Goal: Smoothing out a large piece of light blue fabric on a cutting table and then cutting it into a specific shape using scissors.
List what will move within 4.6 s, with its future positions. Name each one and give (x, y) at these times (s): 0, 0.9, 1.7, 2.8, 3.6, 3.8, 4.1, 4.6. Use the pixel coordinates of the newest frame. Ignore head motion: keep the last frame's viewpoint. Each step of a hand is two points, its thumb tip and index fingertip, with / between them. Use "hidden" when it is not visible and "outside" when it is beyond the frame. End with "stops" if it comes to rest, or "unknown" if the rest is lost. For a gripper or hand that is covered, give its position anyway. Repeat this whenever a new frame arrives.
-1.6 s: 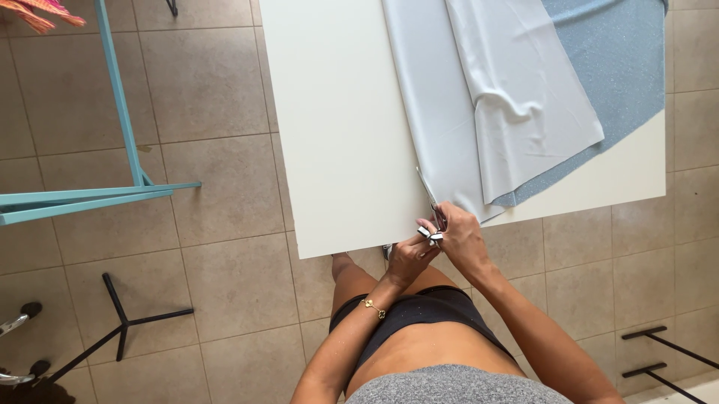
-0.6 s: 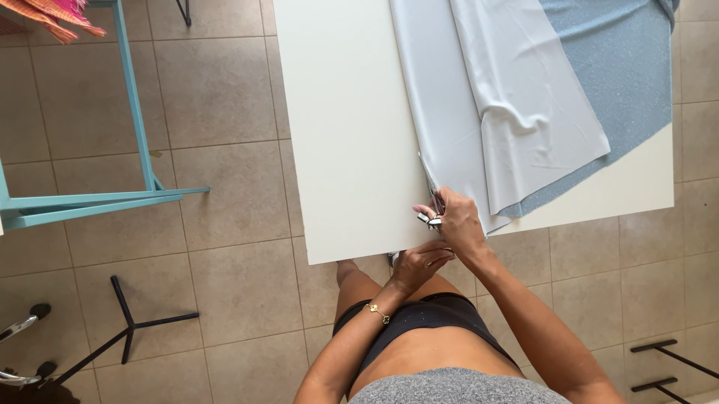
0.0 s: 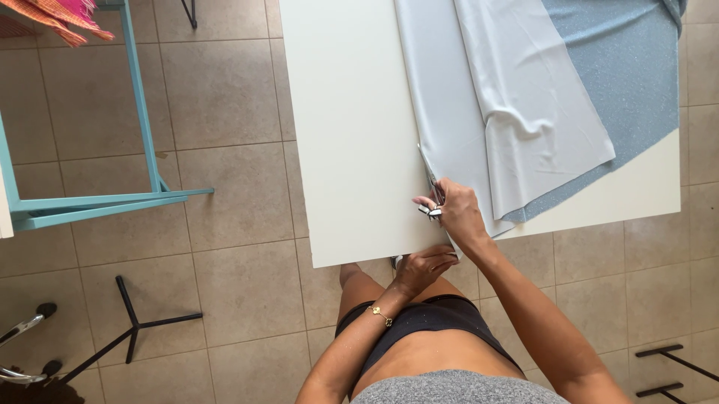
metal scissors: (433, 185) (427, 167) (422, 164) (425, 156) (424, 144) (421, 135) (421, 135) (417, 124)
light blue fabric piece: (506, 118) (503, 112) (514, 89) (495, 79) (494, 76) stops
left hand: (454, 261)/(456, 261) (456, 262)/(456, 261) (447, 227)/(446, 205) (433, 223)/(435, 195) (434, 225)/(440, 193) (437, 223)/(443, 191) stops
right hand: (416, 199)/(434, 201) (412, 181)/(428, 184) (409, 179)/(429, 179) (406, 171)/(426, 164) (406, 160)/(424, 154) (404, 150)/(424, 144) (403, 150)/(422, 145) (401, 138)/(419, 131)

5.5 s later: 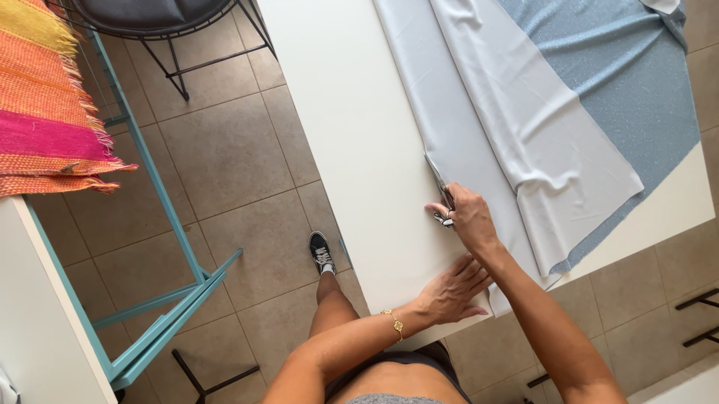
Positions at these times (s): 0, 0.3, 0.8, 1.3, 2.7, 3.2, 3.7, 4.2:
metal scissors: (442, 189) (437, 178) (435, 171) (432, 171) (427, 168) (422, 157) (417, 155) (413, 141)
light blue fabric piece: (511, 151) (510, 150) (511, 148) (513, 149) (488, 104) (492, 111) (488, 116) (486, 113)
left hand: (489, 315)/(497, 273) (489, 315)/(498, 272) (488, 314)/(498, 273) (488, 307)/(494, 276) (431, 242)/(445, 218) (428, 245)/(444, 218) (429, 248)/(449, 221) (429, 246)/(450, 220)
right hand: (429, 206)/(445, 203) (423, 196)/(443, 193) (418, 187)/(438, 186) (417, 189)/(435, 183) (411, 184)/(427, 174) (403, 175)/(420, 166) (399, 168)/(416, 159) (396, 156)/(414, 147)

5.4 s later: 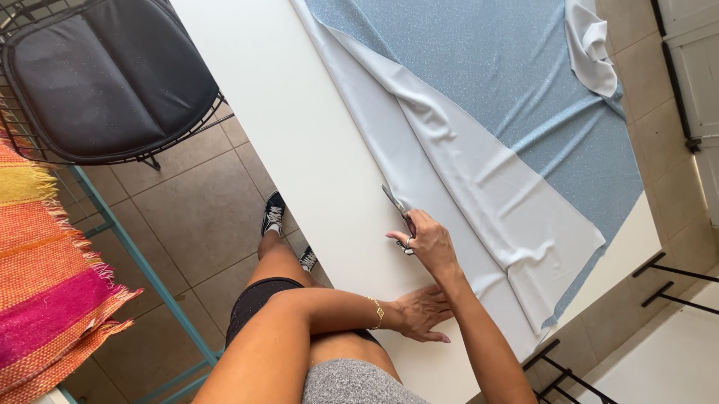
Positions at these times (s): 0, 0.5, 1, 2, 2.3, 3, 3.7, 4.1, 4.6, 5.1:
metal scissors: (402, 215) (397, 208) (393, 197) (385, 188) (383, 187) (373, 167) (369, 159) (364, 152) (357, 144) (353, 134)
light blue fabric piece: (477, 208) (478, 211) (476, 209) (471, 201) (465, 194) (458, 186) (463, 191) stops
left hand: (450, 341)/(463, 310) (452, 343)/(467, 311) (449, 344)/(466, 312) (411, 269)/(414, 242) (411, 263)/(418, 234) (406, 258)/(410, 230) (403, 264)/(420, 234) (401, 266)/(422, 234) (407, 273)/(428, 239) (408, 274)/(428, 240)
right hand: (389, 236)/(411, 226) (383, 229)/(404, 217) (378, 219)/(400, 210) (373, 209)/(389, 197) (370, 206)/(385, 196) (358, 189)/(378, 178) (355, 178)/(371, 168) (351, 171)/(367, 159) (345, 162)/(366, 155) (339, 153)/(359, 146)

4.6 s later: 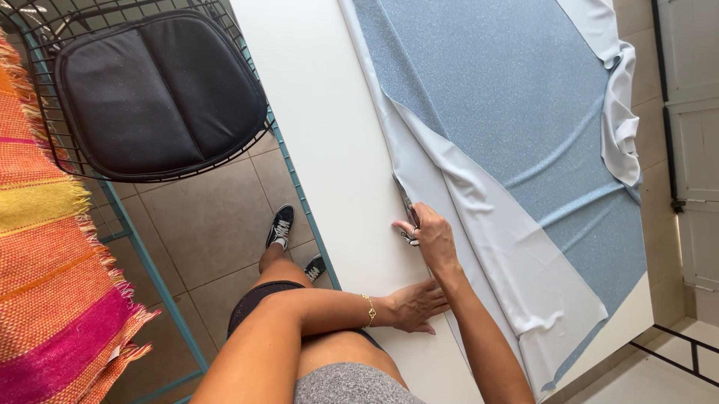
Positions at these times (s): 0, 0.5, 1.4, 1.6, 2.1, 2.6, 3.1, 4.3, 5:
metal scissors: (409, 209) (406, 199) (403, 185) (401, 178) (398, 167) (392, 154) (386, 141) (381, 125) (376, 111)
light blue fabric piece: (501, 267) (501, 265) (499, 259) (499, 258) (506, 251) (501, 247) (500, 243) (491, 217) (488, 204)
left hand: (436, 334)/(458, 303) (436, 334)/(458, 304) (425, 249)/(416, 246) (433, 255)/(431, 241) (438, 251)/(441, 238) (430, 253)/(439, 238) (426, 253)/(434, 237) (396, 214)/(406, 199) (395, 210)/(404, 197)
right hand: (394, 224)/(417, 222) (389, 214)/(411, 212) (385, 202)/(404, 195) (383, 196)/(402, 187) (380, 187)/(398, 174) (376, 173)/(394, 161) (370, 158)/(388, 147) (362, 144)/(381, 132) (359, 127)/(378, 116)

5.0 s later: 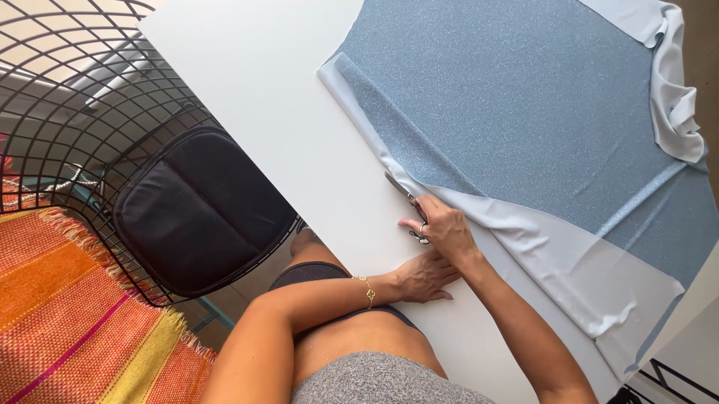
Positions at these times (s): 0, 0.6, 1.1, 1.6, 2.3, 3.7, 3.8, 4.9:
metal scissors: (411, 202) (404, 194) (398, 183) (391, 177) (374, 157) (354, 132) (356, 132) (336, 106)
right hand: (400, 224)/(414, 206) (395, 214)/(406, 198) (387, 205)/(399, 188) (380, 198)/(393, 180) (363, 183)/(379, 164) (339, 162)/(367, 146) (343, 159)/(367, 145) (322, 138)/(350, 121)

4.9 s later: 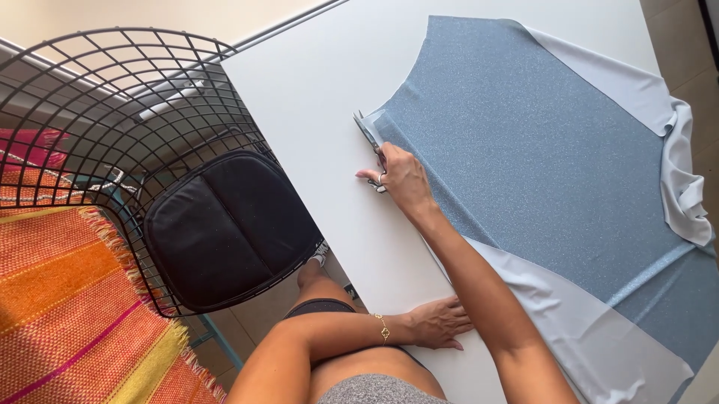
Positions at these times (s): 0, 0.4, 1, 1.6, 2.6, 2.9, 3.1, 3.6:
metal scissors: (375, 148) (379, 151) (567, 298) (554, 273) (461, 384) (460, 374) (536, 354) outside
light blue fabric piece: (573, 334) (575, 338) (541, 311) (539, 308) (451, 318) (446, 319) (441, 322) (441, 344)
left hand: (465, 350)/(482, 322) (465, 347)/(480, 321) (396, 173)/(415, 166) (382, 147)/(394, 146) (330, 180)/(327, 162) (350, 175)/(329, 153) (350, 174)/(334, 151) (356, 176)/(342, 148)
right hand: (358, 174)/(386, 163) (359, 172)/(382, 164) (543, 297)/(567, 290) (546, 286)/(554, 274) (452, 401)/(457, 390) (447, 391)/(454, 378) (514, 355)/(524, 355) outside

